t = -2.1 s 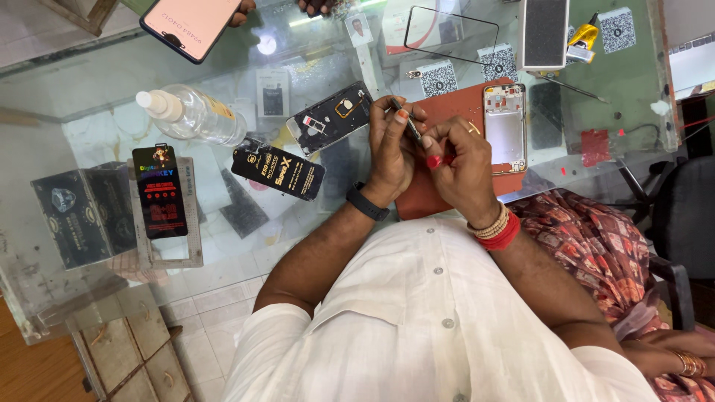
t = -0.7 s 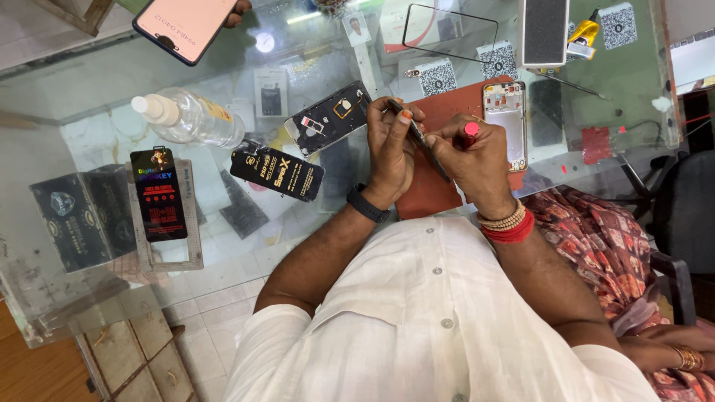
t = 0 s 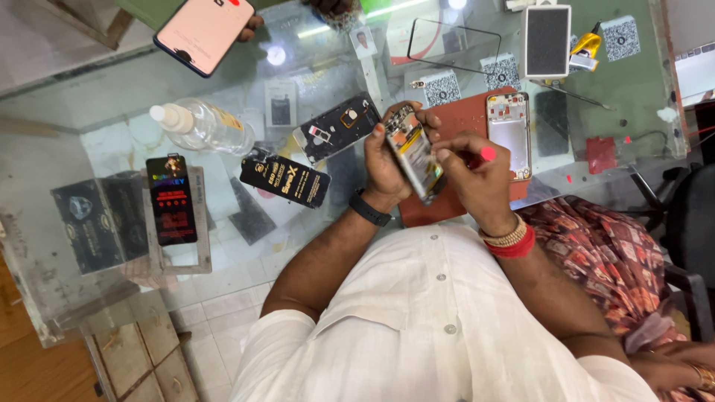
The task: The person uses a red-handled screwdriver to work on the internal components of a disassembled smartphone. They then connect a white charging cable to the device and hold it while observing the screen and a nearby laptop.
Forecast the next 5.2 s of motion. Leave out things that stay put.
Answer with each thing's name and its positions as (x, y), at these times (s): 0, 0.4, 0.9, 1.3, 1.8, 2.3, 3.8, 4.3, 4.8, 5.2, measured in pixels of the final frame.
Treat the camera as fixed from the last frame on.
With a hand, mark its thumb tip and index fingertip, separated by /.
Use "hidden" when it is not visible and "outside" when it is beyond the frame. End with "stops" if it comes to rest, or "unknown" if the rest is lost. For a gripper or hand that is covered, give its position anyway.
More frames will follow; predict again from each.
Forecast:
disassembled smartphone: (416, 154) (417, 156) (423, 175) (439, 183) (431, 189) (413, 186) (426, 180) (427, 181) (425, 187) (419, 187)
red-handled screwdriver: (481, 156) (487, 178) (458, 207) (475, 216) (458, 227) (437, 223) (484, 187) (478, 195) (457, 209) (445, 217)
left hand: (376, 122)/(416, 106) (375, 116)/(433, 105) (376, 146)/(434, 125) (393, 152)/(442, 127) (387, 156)/(445, 140) (376, 150)/(436, 140) (396, 144)/(437, 124) (397, 140)/(441, 123) (396, 143)/(444, 129) (389, 142)/(438, 131)
right hand: (444, 153)/(440, 152) (452, 151)/(458, 147) (437, 176)/(437, 160) (456, 182)/(455, 171) (445, 195)/(446, 178) (430, 191)/(427, 169) (446, 157)/(447, 151) (446, 159)/(449, 152) (443, 164)/(442, 158) (441, 176)/(438, 163)

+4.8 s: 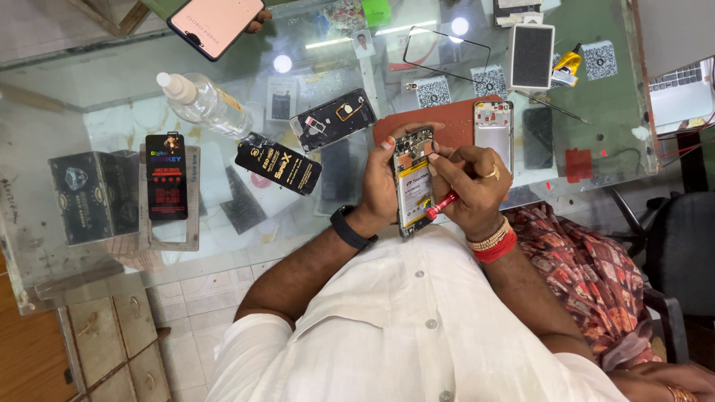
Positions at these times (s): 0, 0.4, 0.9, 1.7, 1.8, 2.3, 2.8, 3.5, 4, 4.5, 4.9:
disassembled smartphone: (414, 182) (410, 184) (413, 186) (416, 188) (416, 190) (416, 191) (418, 192) (424, 195) (425, 196) stops
red-handled screwdriver: (444, 204) (432, 212) (433, 226) (425, 227) (424, 228) (439, 221) (434, 215) (457, 206) (460, 198) (473, 187) (472, 182)
left hand: (390, 138)/(436, 128) (384, 139)/(430, 132) (385, 136)/(439, 134) (393, 144)/(441, 134) (393, 144)/(442, 136) (389, 142)/(439, 135) (395, 146)/(446, 143) (405, 145)/(451, 143) (409, 147)/(448, 144) (411, 151)/(449, 150) (411, 153)/(450, 153)
right hand: (433, 162)/(432, 155) (430, 173)/(428, 159) (428, 191)/(426, 174) (426, 188)/(421, 168) (423, 193)/(419, 171) (422, 179)/(435, 168) (424, 170)/(432, 159) (439, 164)/(447, 157) (443, 156)/(448, 150) (444, 161)/(449, 150) (441, 162)/(443, 153)

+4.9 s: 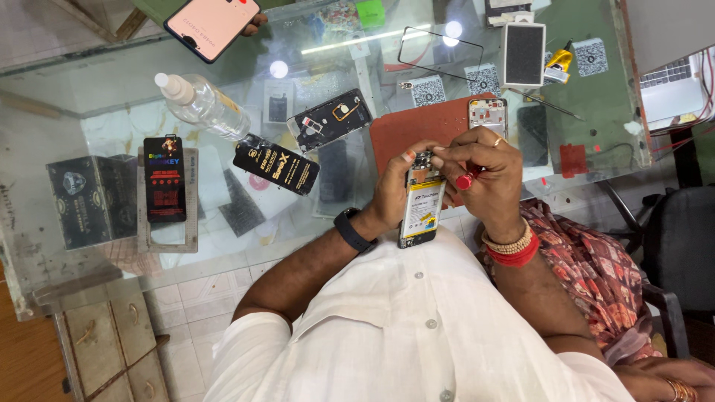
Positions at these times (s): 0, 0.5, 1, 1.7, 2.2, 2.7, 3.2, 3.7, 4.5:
disassembled smartphone: (422, 199) (420, 195) (416, 202) (377, 167) (361, 161) (374, 157) (409, 152) (439, 156) (547, 205)
red-handled screwdriver: (467, 179) (444, 200) (439, 215) (440, 96) (439, 94) (443, 103) stops
left hand: (407, 152)/(445, 151) (401, 146)/(441, 145) (396, 157)/(437, 153) (326, 128)/(380, 110) (304, 125)/(352, 101) (322, 126)/(361, 104) (362, 120)/(405, 110) (381, 123)/(424, 100) (585, 237)/(598, 163)
right hand: (436, 160)/(438, 151) (442, 165)/(435, 153) (429, 176)/(427, 160) (449, 108)/(451, 102) (441, 107)/(448, 101) (403, 183)/(404, 169) (432, 177)/(442, 164) (480, 195)/(484, 183) (541, 228)/(527, 207)

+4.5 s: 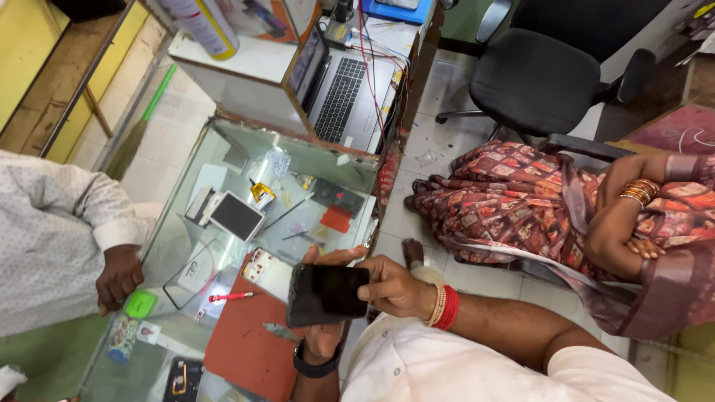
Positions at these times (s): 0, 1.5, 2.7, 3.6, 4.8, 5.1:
disassembled smartphone: (328, 294) (347, 144) (345, 174) (349, 164) (375, 148) (367, 138)
white charging cable: (378, 54) hidden outside (415, 4) (460, 27) (423, 3)
left hand: (330, 322)/(314, 243) (327, 144)/(345, 125) (343, 170)/(343, 161) (347, 160)/(347, 147) (349, 138)/(377, 122) (338, 130)/(371, 118)
right hand: (360, 291)/(343, 286) (428, 98)/(419, 111) (401, 39)/(405, 38) (423, 118)/(427, 115) (444, 147)/(437, 136) (436, 136)/(434, 129)

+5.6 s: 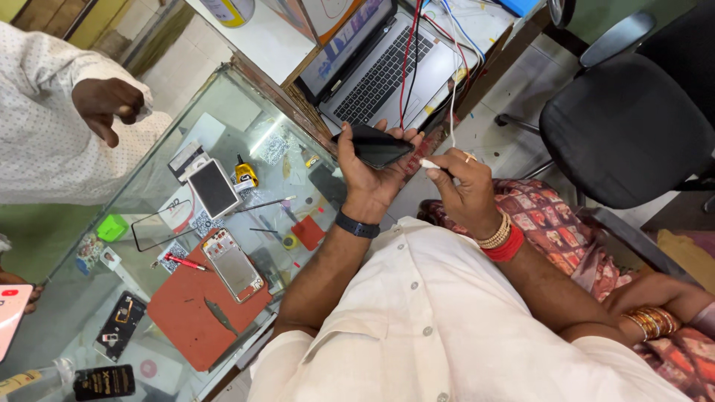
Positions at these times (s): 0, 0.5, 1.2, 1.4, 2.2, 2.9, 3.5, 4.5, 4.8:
disassembled smartphone: (373, 144) (382, 146) (382, 150) (379, 147) (375, 144) (393, 142) (377, 148) (387, 137) (394, 138)
white charging cable: (454, 89) (455, 99) (446, 99) (448, 102) (454, 108) (460, 92) (446, 90) (455, 78) (459, 76)
left hand: (343, 126)/(384, 124) (357, 127)/(396, 124) (363, 133)/(395, 124) (364, 130)/(389, 109) (383, 141)/(398, 111) (409, 141)/(416, 109) (347, 163)/(384, 112) (361, 151)/(393, 108) (370, 149)/(402, 106)
right hand: (428, 169)/(425, 157) (431, 173)/(427, 173) (426, 175)/(423, 196) (428, 175)/(427, 198) (418, 187)/(413, 205) (425, 179)/(417, 195) (408, 183)/(408, 175) (418, 172)/(419, 165) (425, 173)/(426, 165)

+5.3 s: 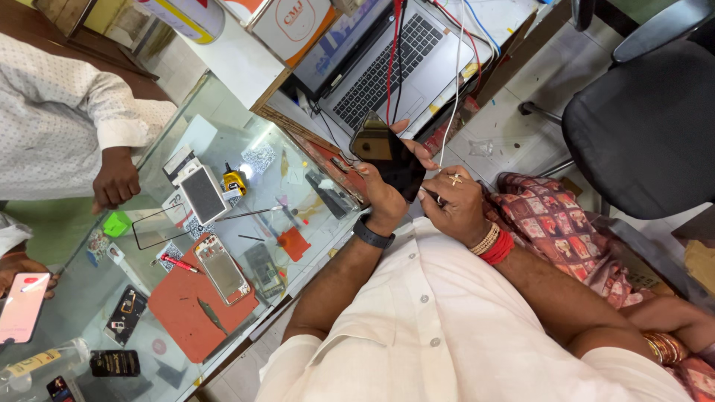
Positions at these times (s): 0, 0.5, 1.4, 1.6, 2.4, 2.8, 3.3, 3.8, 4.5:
disassembled smartphone: (389, 156) (404, 153) (409, 159) (425, 161) (447, 156) (454, 150) (455, 122) (419, 121) (406, 128)
white charging cable: (457, 95) (463, 95) (484, 89) (489, 99) (477, 101) (485, 101) (497, 70) (455, 62) (448, 55)
left hand: (354, 169)/(403, 122) (368, 164)/(425, 119) (375, 170)/(426, 123) (396, 170)/(439, 134) (427, 146)/(457, 137) (430, 143)/(464, 132) (411, 124)/(478, 103) (373, 134)/(445, 94) (359, 137)/(430, 96)
right hand: (422, 192)/(424, 188) (435, 191)/(439, 188) (432, 193)/(439, 189) (439, 198)/(449, 194) (450, 193)/(457, 188) (458, 187)/(466, 185) (478, 169)/(486, 165) (461, 163)/(465, 162) (444, 167)/(450, 162)

